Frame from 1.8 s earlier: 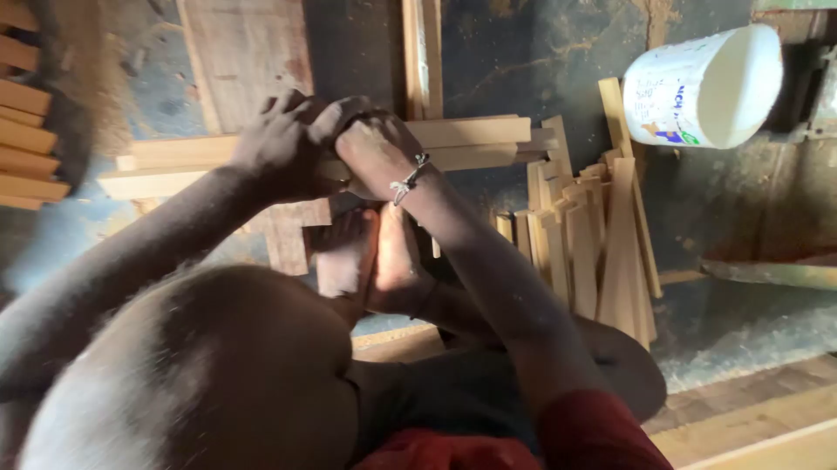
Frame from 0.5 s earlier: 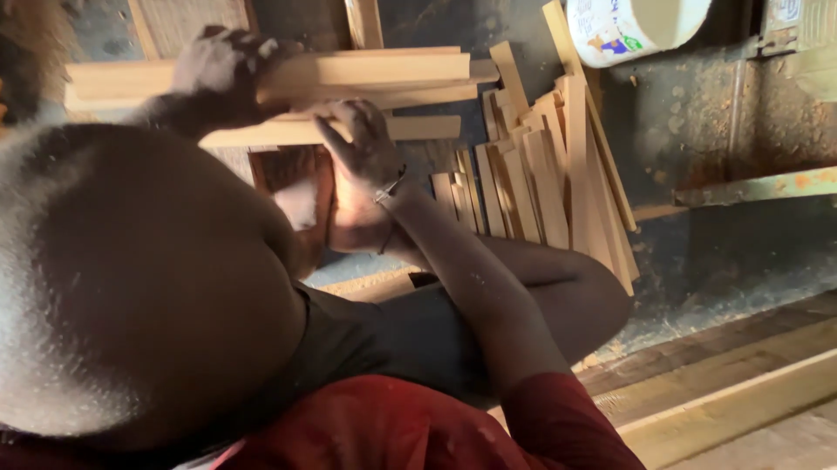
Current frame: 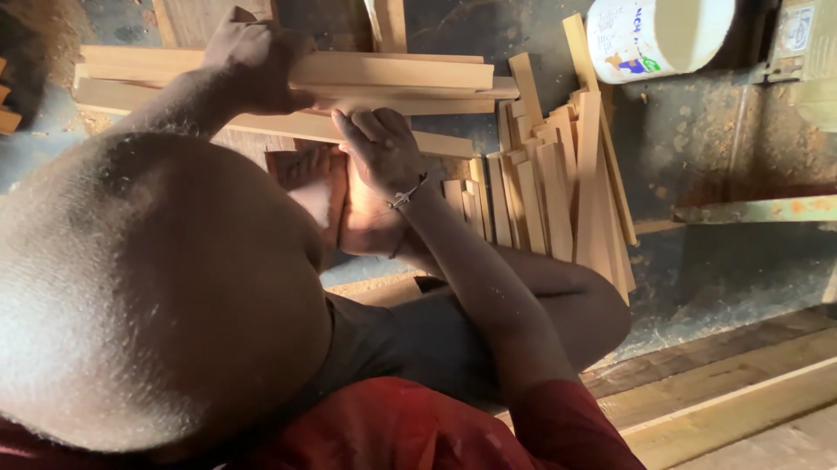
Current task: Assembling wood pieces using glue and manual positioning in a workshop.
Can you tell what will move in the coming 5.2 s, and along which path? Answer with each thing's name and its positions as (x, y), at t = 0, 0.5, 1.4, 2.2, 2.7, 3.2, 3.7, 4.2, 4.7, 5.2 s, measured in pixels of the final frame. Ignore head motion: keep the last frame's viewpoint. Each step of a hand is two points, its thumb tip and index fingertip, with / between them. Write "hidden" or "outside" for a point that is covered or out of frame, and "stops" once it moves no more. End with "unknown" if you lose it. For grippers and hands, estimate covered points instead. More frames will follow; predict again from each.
bundle of wooden slats: (290, 78) (281, 73) (299, 73) (307, 68) (301, 74) (303, 81) (296, 74) (290, 65) (289, 66) (319, 41)
single wooden slat: (301, 125) (285, 114) (305, 113) (317, 102) (314, 107) (329, 111) stops
left hand: (311, 106)/(301, 61) (321, 138)/(334, 38) (332, 144)/(343, 39) (337, 141)/(343, 31) (329, 138)/(342, 36) (337, 99)/(339, 46) (328, 69)/(304, 57) (322, 45)/(306, 17) (337, 125)/(342, 51) (323, 91)/(343, 60)
right hand: (342, 148)/(337, 115) (343, 139)/(343, 112) (396, 148)/(406, 161) (395, 137)/(405, 151) (395, 138)/(405, 148) (396, 139)/(406, 144) (395, 141)/(403, 139) (394, 139)/(400, 142) (393, 144)/(405, 153) (393, 131)/(401, 139)

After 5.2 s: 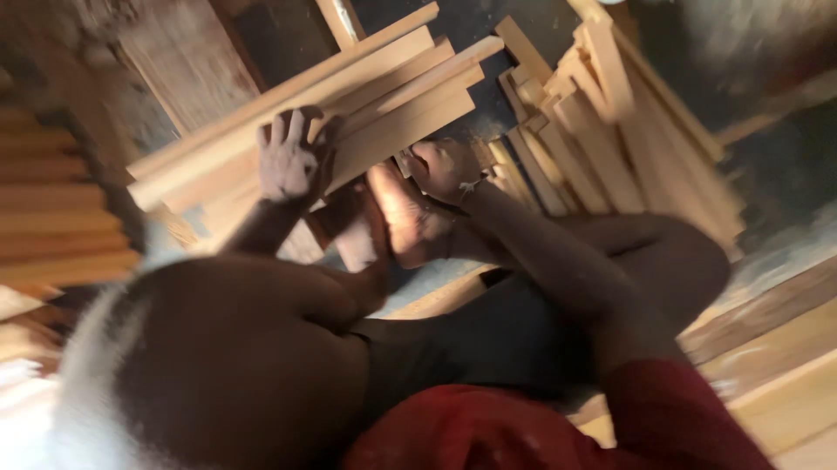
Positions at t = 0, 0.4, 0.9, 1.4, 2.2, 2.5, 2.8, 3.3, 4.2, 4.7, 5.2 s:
bundle of wooden slats: (311, 115) (349, 88) (278, 136) (305, 160) (299, 137) (300, 135) (307, 148) (298, 139) (307, 146) (305, 145) (302, 139)
left hand: (334, 154)/(338, 118) (327, 105)/(324, 75) (341, 162)/(331, 145) (320, 186)/(309, 176) (305, 179)/(294, 159) (312, 172)/(286, 149) (301, 163)/(288, 141) (314, 139)/(277, 76) (323, 147)/(312, 93) (343, 162)/(310, 90) (333, 148)/(309, 91)
right hand: (407, 157)/(419, 159) (417, 137)/(424, 139) (416, 132)/(424, 133) (433, 158)/(449, 154) (426, 44)/(438, 18) (438, 32)/(444, 27) (443, 40)/(457, 53) (445, 40)/(456, 45) (457, 83)/(478, 41) (439, 80)/(460, 16) (461, 73)/(476, 46)

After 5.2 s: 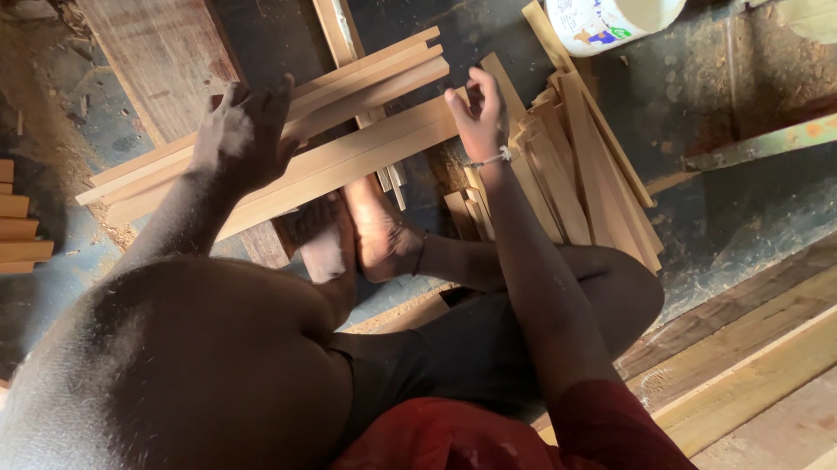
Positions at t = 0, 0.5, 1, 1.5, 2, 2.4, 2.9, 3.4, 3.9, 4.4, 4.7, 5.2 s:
bundle of wooden slats: (268, 127) (266, 127) (275, 127) (272, 127) (272, 127) (271, 129) (276, 128) (267, 116) (259, 116) stops
single wooden slat: (311, 191) (312, 188) (326, 174) (320, 176) (323, 176) (412, 161) (523, 146) (530, 112) (479, 88) (470, 88) (470, 88) (463, 94)
left hand: (301, 143)/(286, 77) (294, 135)/(291, 72) (308, 149)/(296, 75) (318, 163)/(293, 72) (317, 159)/(290, 73) (300, 164)/(292, 72) (299, 151)/(295, 79) (297, 140)/(282, 74) (301, 138)/(281, 79) stops
right hand: (448, 94)/(467, 71) (449, 98)/(452, 93) (458, 70)/(448, 70) (441, 93)/(435, 88) (430, 108)/(431, 103) (531, 76)/(515, 86) (556, 88)/(530, 99) (510, 137)/(492, 119) (470, 164)/(478, 131) (468, 169)/(471, 152) (469, 167)/(472, 139) (467, 168)/(477, 147)

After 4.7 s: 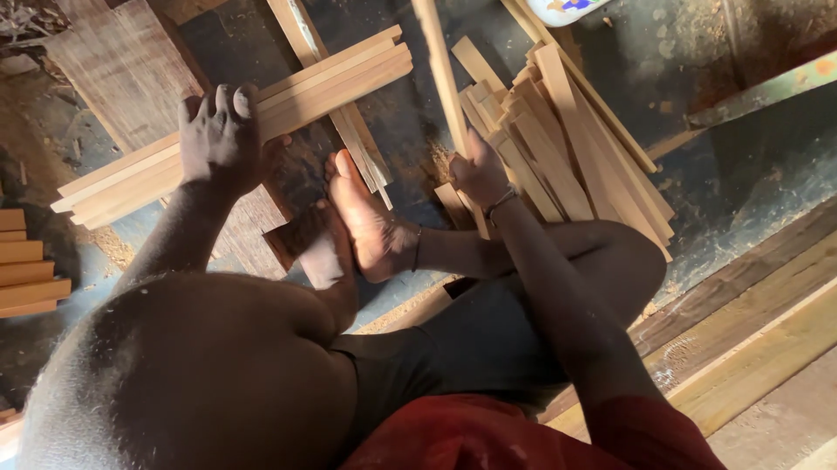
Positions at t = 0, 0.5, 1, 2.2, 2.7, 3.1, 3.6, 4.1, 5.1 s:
single wooden slat: (445, 78) (439, 84) (434, 84) (438, 86) (423, 83) (422, 87) (420, 90) (422, 91) (435, 81)
left hand: (283, 139)/(251, 95) (287, 142)/(253, 80) (286, 137)/(252, 96) (289, 138)/(252, 97) (288, 139)/(255, 93) (290, 135)/(254, 98) (289, 137)/(253, 97) (292, 136)/(254, 95) (252, 161)/(188, 79)
right hand: (457, 157)/(458, 128) (456, 158)/(465, 136) (453, 161)/(459, 157) (448, 158)/(456, 138) (434, 151)/(446, 124) (434, 144)/(452, 114) (433, 145)/(446, 114) (431, 146)/(444, 114) (445, 140)/(454, 109)

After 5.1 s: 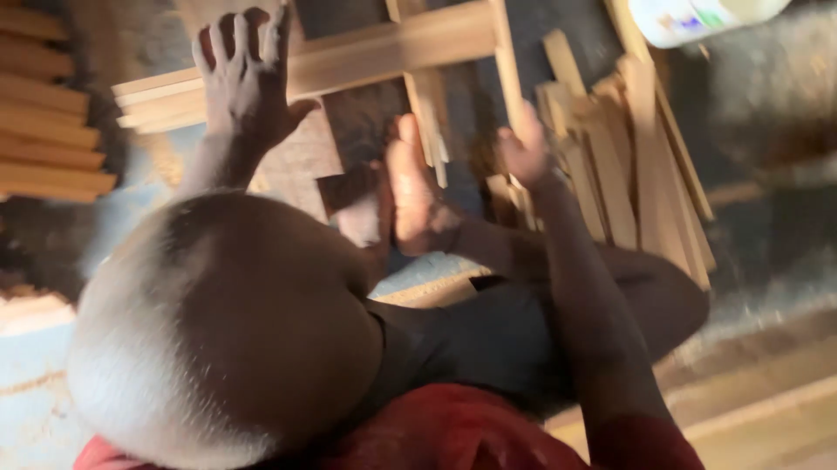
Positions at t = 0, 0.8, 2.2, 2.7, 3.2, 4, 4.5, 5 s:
bundle of wooden slats: (307, 68) (332, 59) hidden hidden (286, 92) stops
single wooden slat: (509, 65) (523, 53) (501, 98) (499, 93) (499, 94) (498, 94) (505, 91) (497, 95)
left hand: (315, 105)/(277, 7) (168, 126)/(125, 120) unknown
right hand: (503, 128)/(521, 97) (517, 125)/(520, 97) (498, 143)/(518, 112) (493, 135)/(512, 105) (494, 135)/(511, 103) (489, 134)/(511, 101) (495, 133)/(514, 101) (488, 137)/(507, 108)

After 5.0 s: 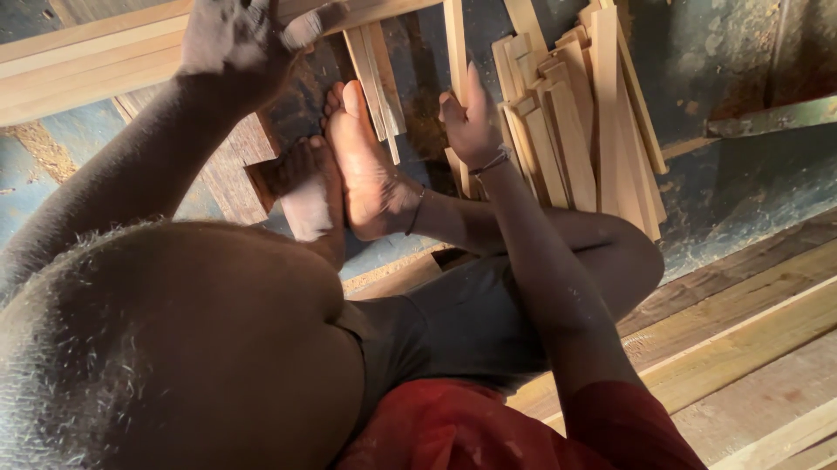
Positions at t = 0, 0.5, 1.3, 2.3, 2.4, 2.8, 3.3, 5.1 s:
left hand: (303, 28)/(323, 16) (298, 30)/outside (285, 22)/outside (290, 38)/(303, 4) (291, 41)/outside (296, 38)/(311, 15) (309, 38)/(302, 13) unknown
right hand: (446, 96)/(467, 62) (455, 90)/(475, 50) stops

